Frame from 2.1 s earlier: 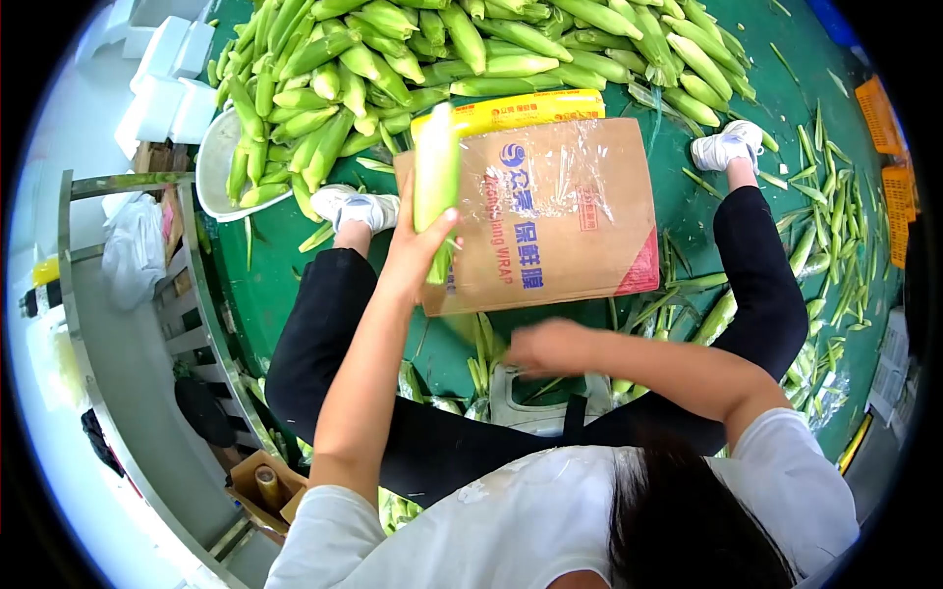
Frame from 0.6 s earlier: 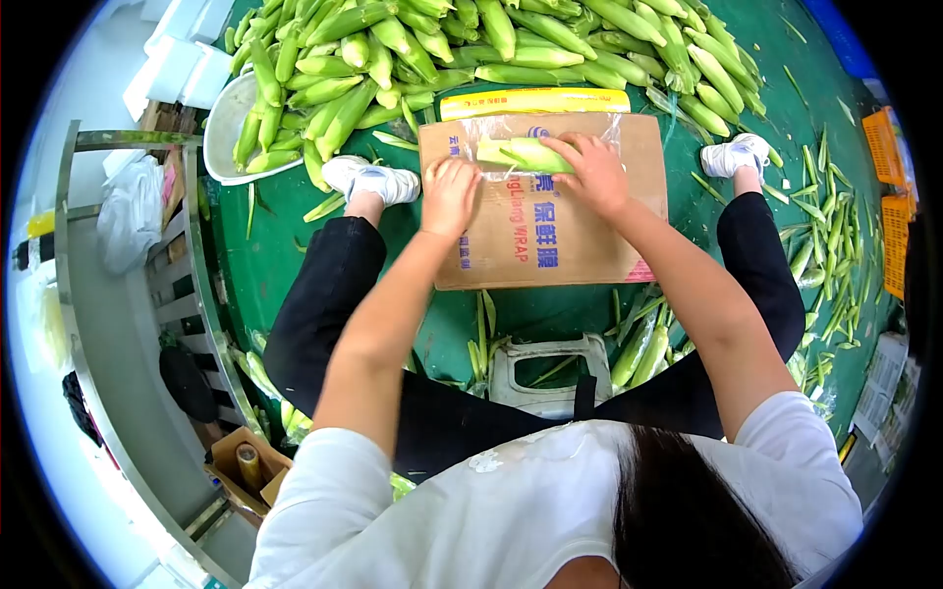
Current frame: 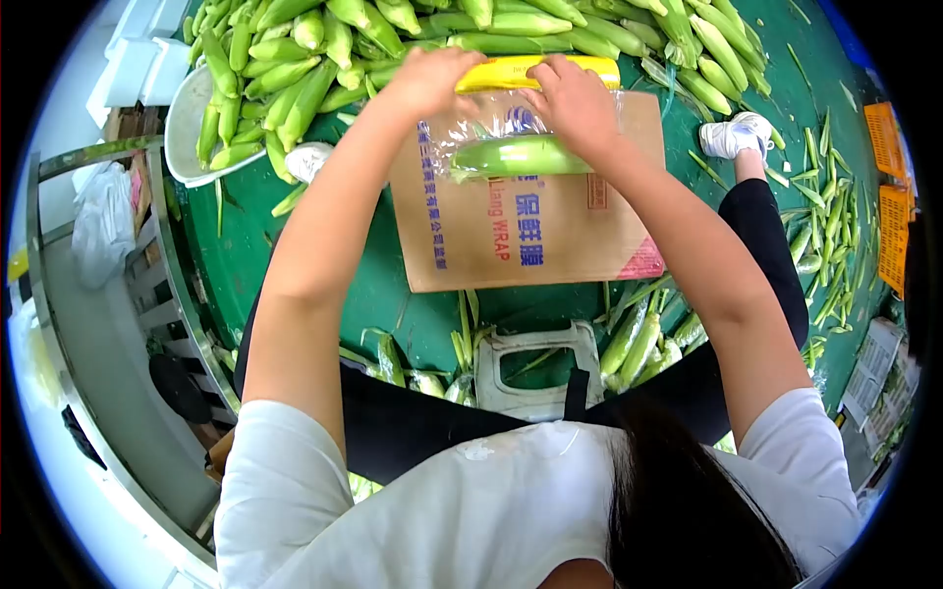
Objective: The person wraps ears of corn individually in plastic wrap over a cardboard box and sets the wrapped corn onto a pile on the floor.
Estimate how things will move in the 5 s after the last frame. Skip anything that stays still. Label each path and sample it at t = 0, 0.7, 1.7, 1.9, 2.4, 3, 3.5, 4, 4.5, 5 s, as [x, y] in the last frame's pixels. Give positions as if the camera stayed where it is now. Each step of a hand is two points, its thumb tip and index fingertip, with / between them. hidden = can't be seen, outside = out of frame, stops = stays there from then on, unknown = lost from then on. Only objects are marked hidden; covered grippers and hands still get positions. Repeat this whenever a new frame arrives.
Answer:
pale green ear of corn: [523, 156] [546, 406] hidden hidden hidden hidden hidden hidden hidden hidden
green ear of corn: [476, 9] [476, 9] outside outside [540, 132] [509, 128] [520, 149] [524, 167] [537, 238] [634, 354]
left hand: [470, 103]/[482, 64] [571, 177]/[598, 144] outside outside [486, 168]/[513, 116] [477, 174]/[460, 133] [449, 211]/[449, 205] [486, 105]/[484, 51] [587, 167]/[611, 156] [574, 276]/[579, 240]
right hand: [516, 104]/[532, 93] [532, 427]/[514, 401] [812, 370]/[825, 359] [747, 218]/[735, 216] [620, 178]/[636, 185] [510, 140]/[512, 101] [534, 174]/[525, 127] [531, 118]/[543, 106] [539, 271]/[532, 246] [664, 303]/[605, 346]

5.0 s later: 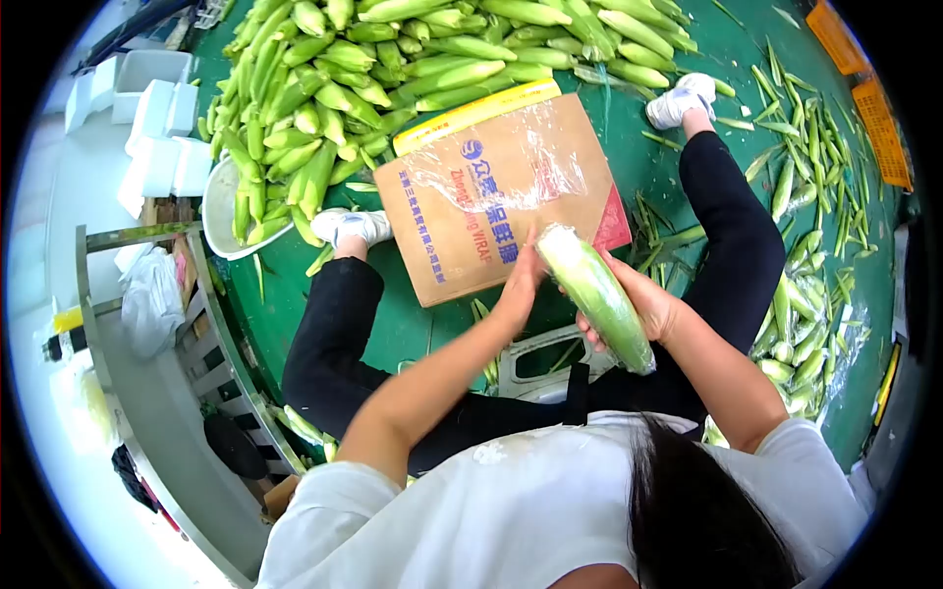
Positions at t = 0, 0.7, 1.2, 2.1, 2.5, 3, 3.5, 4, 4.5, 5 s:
green ear of corn: hidden [339, 55] [456, 93] [526, 227] [500, 143] [466, 160] [477, 183] [473, 176] [507, 227] [601, 278]
left hand: [532, 250]/[537, 226] [358, 48]/[333, 69] [462, 149]/[426, 124] [520, 240]/[520, 231] [463, 169]/[478, 127] [460, 213]/[446, 185] [418, 234]/[420, 226] [418, 139]/[404, 111] [543, 171]/[557, 149] [575, 285]/[579, 247]
right hand: [608, 245]/[565, 295] [766, 178]/[775, 166] [500, 77]/[516, 80] [608, 132]/[600, 139] [595, 187]/[595, 190] [474, 178]/[456, 143] [491, 194]/[475, 163] [468, 152]/[477, 148] [509, 245]/[498, 225] [607, 275]/[579, 293]

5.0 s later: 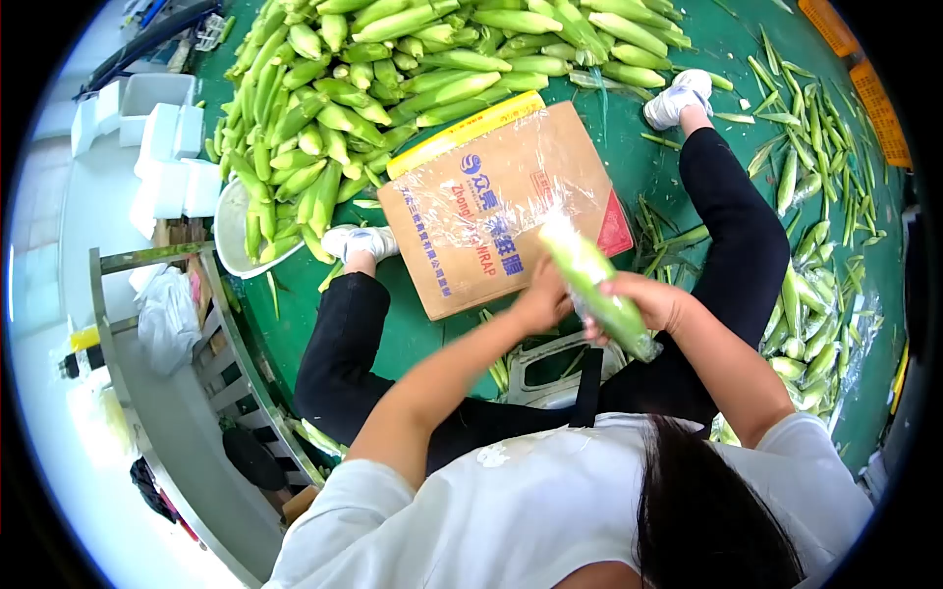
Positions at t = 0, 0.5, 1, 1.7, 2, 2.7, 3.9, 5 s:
pale green ear of corn: hidden hidden [304, 124] [477, 229] [481, 216] [477, 183] [477, 170] [532, 299]
green corn husk leaf: hidden hidden hidden [477, 200] [683, 191] hidden hidden hidden
left hand: [576, 294]/[579, 255] [540, 213]/[548, 201] [321, 133]/[296, 138] [484, 260]/[464, 245] [464, 216]/[496, 207] [484, 197]/[475, 161] [448, 119]/[446, 101] [504, 319]/[506, 292]
right hand: [602, 285]/[577, 303] [619, 372]/[629, 322] [817, 246]/[826, 223] [453, 192]/[457, 190] [672, 128]/[663, 131] [483, 185]/[486, 170] [465, 194]/[452, 161] [556, 325]/[526, 291]

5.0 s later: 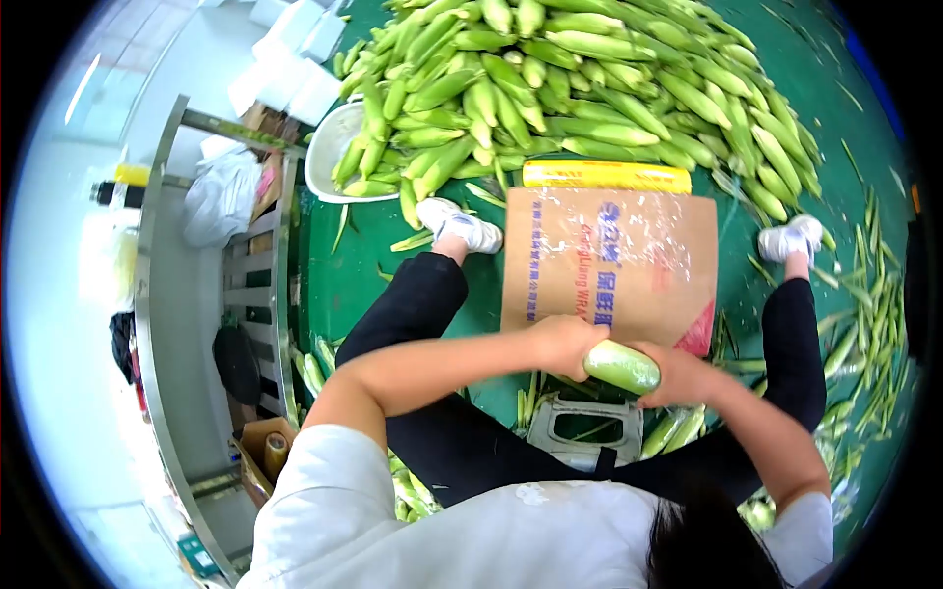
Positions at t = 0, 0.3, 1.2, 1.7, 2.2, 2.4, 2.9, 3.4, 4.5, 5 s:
pale green ear of corn: [622, 367] [828, 337] hidden hidden hidden hidden hidden hidden hidden hidden
green ear of corn: hidden hidden [600, 170] [627, 216] [610, 198] [613, 273] [617, 220] [594, 359] [697, 560] hidden
left hand: [586, 372]/[600, 349] [502, 153]/[499, 159] [582, 179]/[609, 184] [600, 230]/[614, 196] [573, 226]/[572, 214] [545, 269]/[545, 266] [594, 152]/[592, 132] [652, 265]/[668, 250] [701, 502]/[711, 494] [616, 437]/[599, 443]
right hand: [635, 401]/[620, 358] [797, 376]/[820, 351] [675, 265]/[679, 274] [623, 220]/[636, 209] [621, 227]/[616, 181] [628, 290]/[614, 253] [603, 225]/[607, 201] [588, 379]/[568, 371] outside/[712, 567] [724, 475]/[732, 463]

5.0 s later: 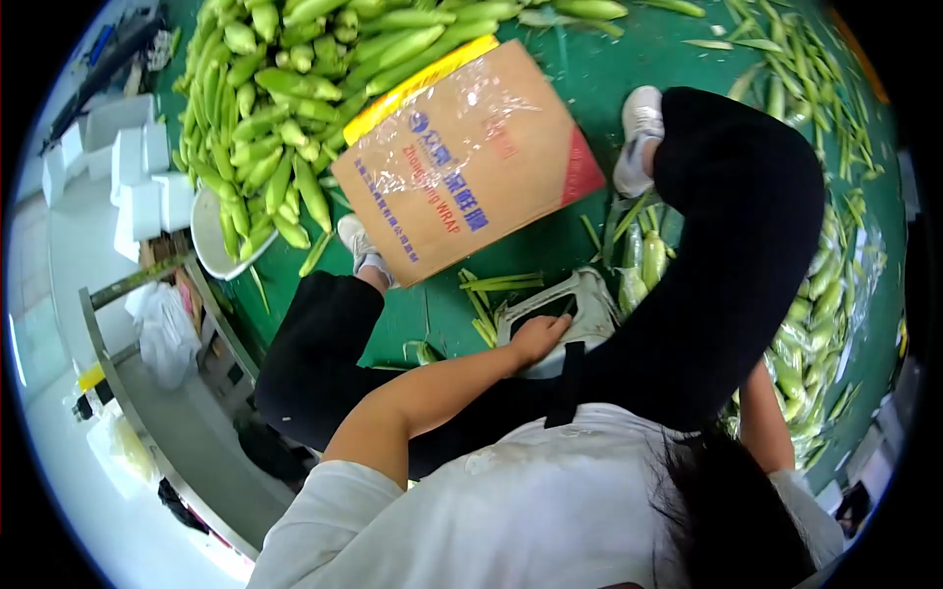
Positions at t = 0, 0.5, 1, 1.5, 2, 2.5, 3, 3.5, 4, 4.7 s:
green ear of corn: hidden hidden hidden hidden outside outside [415, 118] [393, 128] [424, 180] [439, 176]
gray plastic stool: [557, 318] [542, 287] [519, 285] stops
left hand: [568, 316]/[561, 330] [519, 246]/[510, 264] [506, 257]/[498, 257] [498, 210]/[500, 204] [442, 130]/[445, 119] [418, 52]/[420, 48] [404, 146]/[402, 105] [387, 187]/[378, 179] [406, 168]/[401, 157] [464, 130]/[484, 113]
right hand: [709, 294]/[712, 275] [648, 272]/[646, 248] [626, 348]/[635, 312] [648, 341]/[654, 328] outside outside [520, 102]/[526, 103] [419, 136]/[392, 108] [428, 160]/[421, 144] [407, 159]/[397, 135]

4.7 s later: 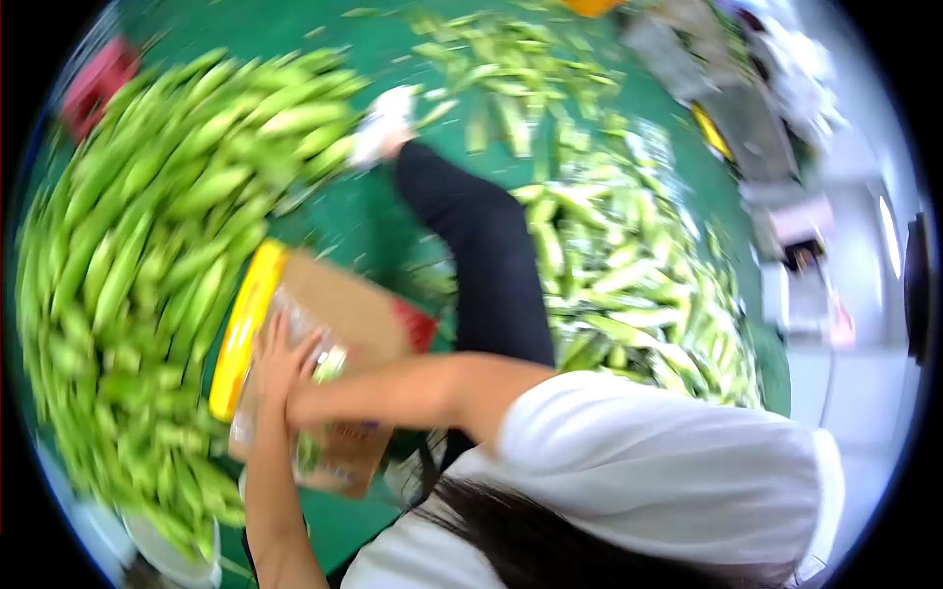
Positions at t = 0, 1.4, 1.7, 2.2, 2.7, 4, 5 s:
green ear of corn: [318, 405] [593, 370] hidden hidden hidden hidden hidden
green ear of corn: hidden hidden hidden [260, 160] [223, 367] [328, 423] [413, 488]
left hand: [311, 358]/[315, 334] [510, 296]/[518, 282] [372, 371]/[352, 348] [344, 390]/[341, 376] [251, 381]/[228, 372] [310, 446]/[304, 443] [326, 366]/[332, 340]
right hand: [285, 409]/[261, 393] [603, 404]/[599, 370] [567, 274]/[565, 249] [273, 169]/[280, 166] [347, 351]/[345, 338] [331, 410]/[313, 402] [416, 513]/[415, 506]

